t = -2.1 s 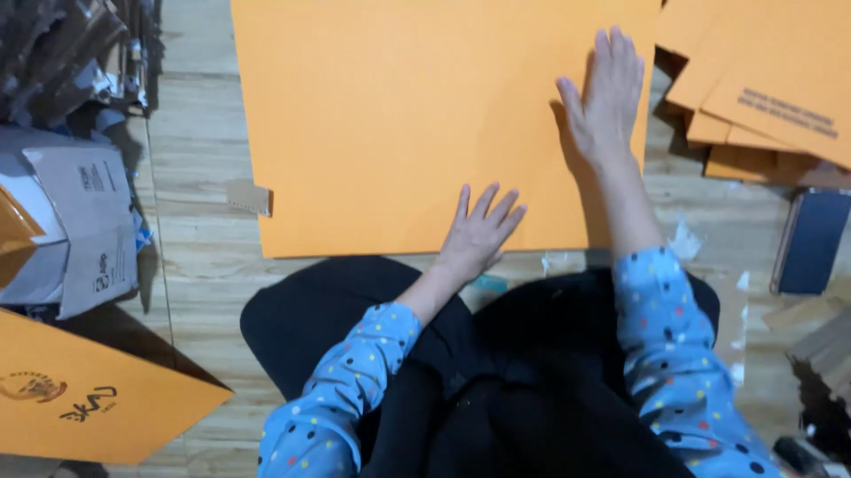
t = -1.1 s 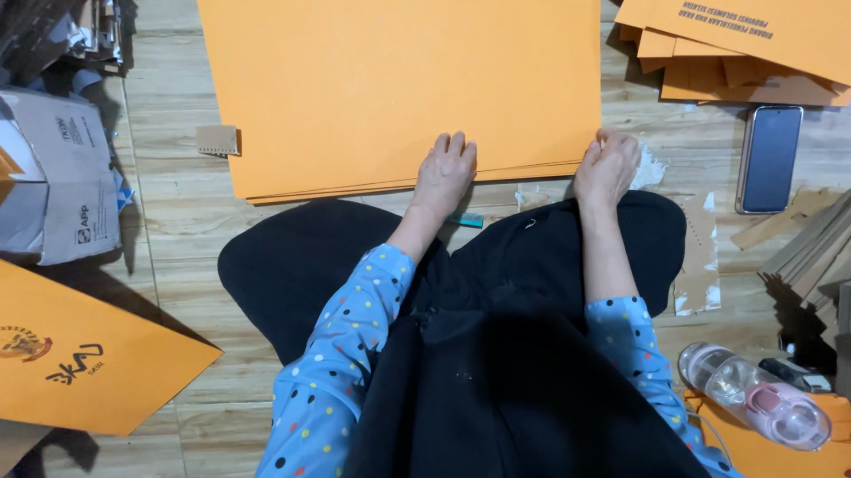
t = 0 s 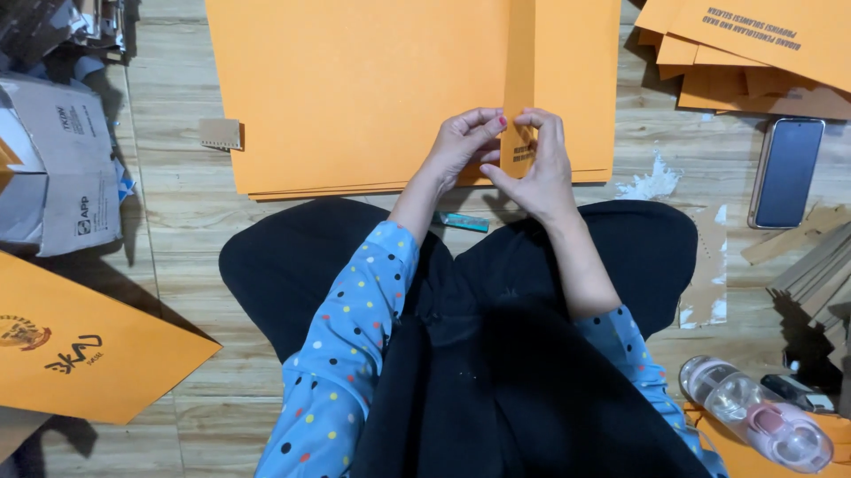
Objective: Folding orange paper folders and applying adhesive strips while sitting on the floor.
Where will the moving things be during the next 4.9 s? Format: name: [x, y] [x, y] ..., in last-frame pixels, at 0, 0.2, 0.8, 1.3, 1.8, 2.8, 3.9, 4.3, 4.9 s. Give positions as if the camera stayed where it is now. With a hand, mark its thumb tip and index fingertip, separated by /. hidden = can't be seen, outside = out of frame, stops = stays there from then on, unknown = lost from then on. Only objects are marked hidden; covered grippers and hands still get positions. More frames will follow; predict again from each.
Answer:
orange printed folder sheet: [386, 90] [383, 93] [382, 94] [371, 95] [370, 104] [370, 103] [371, 103] [372, 103] [379, 84]
left hand: [503, 120]/[504, 116] [506, 120]/[507, 117] [494, 118]/[496, 121] [468, 131]/[471, 138] [500, 130]/[499, 127] [494, 131]/[495, 126] [481, 129]/[476, 125] [477, 126]/[474, 124] [528, 145]/[526, 147]
right hand: [484, 166]/[521, 121] [484, 169]/[522, 112] [496, 163]/[533, 114] [492, 112]/[500, 98] [498, 107]/[503, 97] [494, 116]/[495, 106] [494, 140]/[493, 131] [494, 141]/[499, 136] [518, 38]/[547, 29]

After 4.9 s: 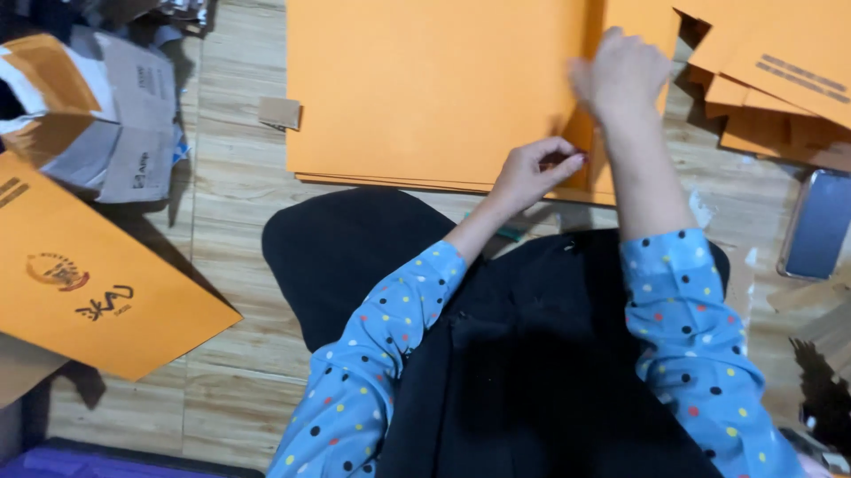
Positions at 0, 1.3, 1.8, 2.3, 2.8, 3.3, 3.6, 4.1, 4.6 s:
orange printed folder sheet: [445, 86] hidden [574, 46] [478, 85] [437, 98] [435, 106] stops
left hand: [582, 160]/[579, 162] outside outside [363, 88]/[326, 44] [520, 125]/[538, 119] [536, 130]/[536, 133] [548, 132]/[543, 134] [552, 134]/[547, 138] [548, 135]/[541, 141]

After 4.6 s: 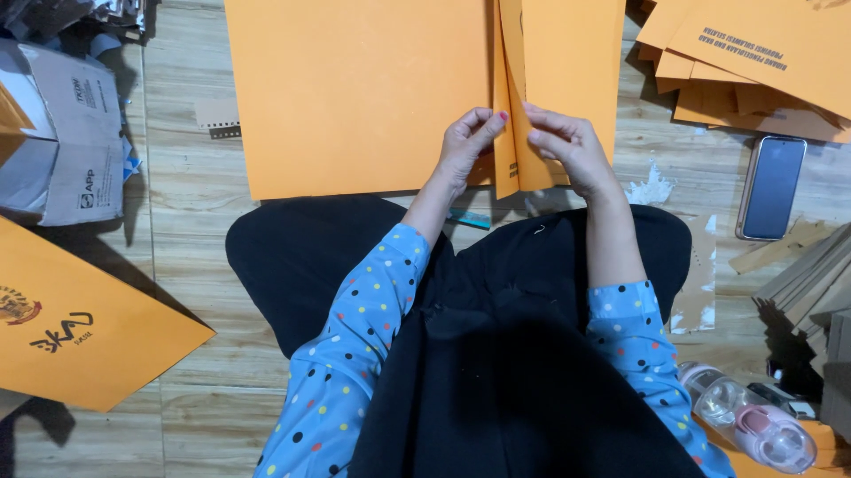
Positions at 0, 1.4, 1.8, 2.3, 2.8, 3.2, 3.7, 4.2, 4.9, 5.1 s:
orange printed folder sheet: [392, 96] [537, 72] [496, 33] [552, 44] [455, 65] [433, 66] [443, 70] [454, 64] stops
small brown cardboard strip: [218, 117] [218, 117] [218, 117] [218, 117] [218, 117] [218, 117] [218, 117] [218, 117] [222, 89] [203, 93]
left hand: [505, 115]/[499, 123] [282, 71]/[242, 50] [262, 62]/[236, 44] [353, 84]/[343, 66] [373, 85]/[382, 98] [389, 105]/[390, 103] [390, 101]/[391, 96] [315, 93]/[316, 69] [235, 109]/[210, 65] [233, 108]/[182, 91]
right hand: [529, 135]/[524, 118] [796, 44]/[826, 6] [727, 72]/[744, 34] [804, 9]/[791, 29] [443, 107]/[439, 98] [415, 112]/[419, 99] [482, 88]/[525, 30] [487, 83]/[532, 30] stops

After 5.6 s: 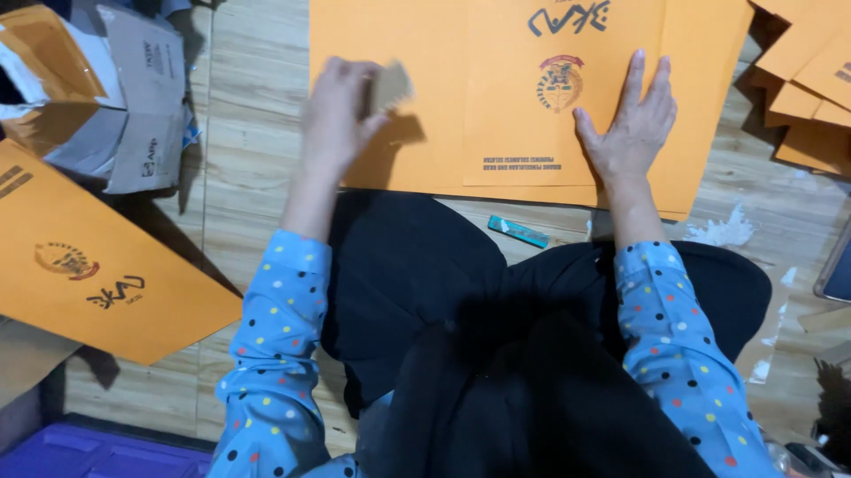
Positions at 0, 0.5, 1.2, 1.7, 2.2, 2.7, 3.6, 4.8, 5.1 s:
small brown cardboard strip: [388, 88] [455, 142] [447, 155] stops
left hand: [386, 116]/[378, 75] [436, 152]/[448, 98] [442, 192]/[451, 123] [447, 191]/[455, 123] [446, 192]/[454, 124] [446, 192]/[454, 125] [447, 193]/[450, 135] stops

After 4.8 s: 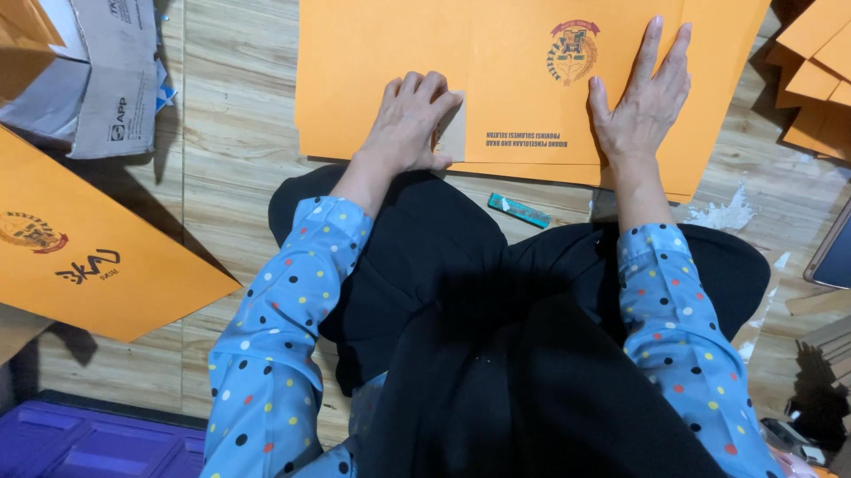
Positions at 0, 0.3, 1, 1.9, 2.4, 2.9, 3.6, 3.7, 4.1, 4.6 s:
left hand: [447, 163]/[454, 105] [446, 164]/[453, 106] [443, 156]/[454, 107] [440, 136]/[449, 126] [436, 142]/[451, 122] [435, 144]/[453, 119] [456, 162]/[453, 128] [456, 161]/[453, 129] [443, 150]/[449, 133] [437, 142]/[445, 134]

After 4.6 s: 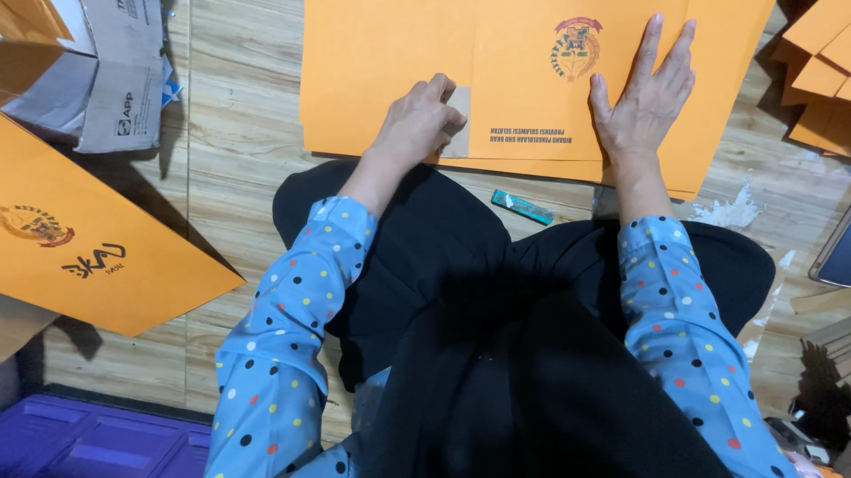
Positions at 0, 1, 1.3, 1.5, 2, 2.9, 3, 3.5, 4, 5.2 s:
orange printed folder sheet: [565, 77] [565, 77] [565, 77] [565, 77] [565, 77] [577, 40] [578, 36] outside outside outside
teal lighter: [523, 207] [523, 207] [523, 207] [523, 207] [523, 207] [523, 207] [523, 207] [523, 207] [523, 207] [593, 137]
left hand: [442, 140]/[449, 132] [459, 156]/[457, 117] [458, 155]/[457, 115] [458, 153]/[458, 116] [469, 151]/[461, 114] [544, 136]/[581, 71] [542, 132]/[582, 69] [549, 110]/[588, 61] stops
right hand: [595, 70]/[659, 20] [595, 71]/[661, 20] [594, 71]/[661, 20] [594, 70]/[660, 19] [596, 68]/[661, 18] [596, 122]/[661, 75] [596, 123]/[658, 77] outside [635, 22]/outside [606, 135]/[607, 123]

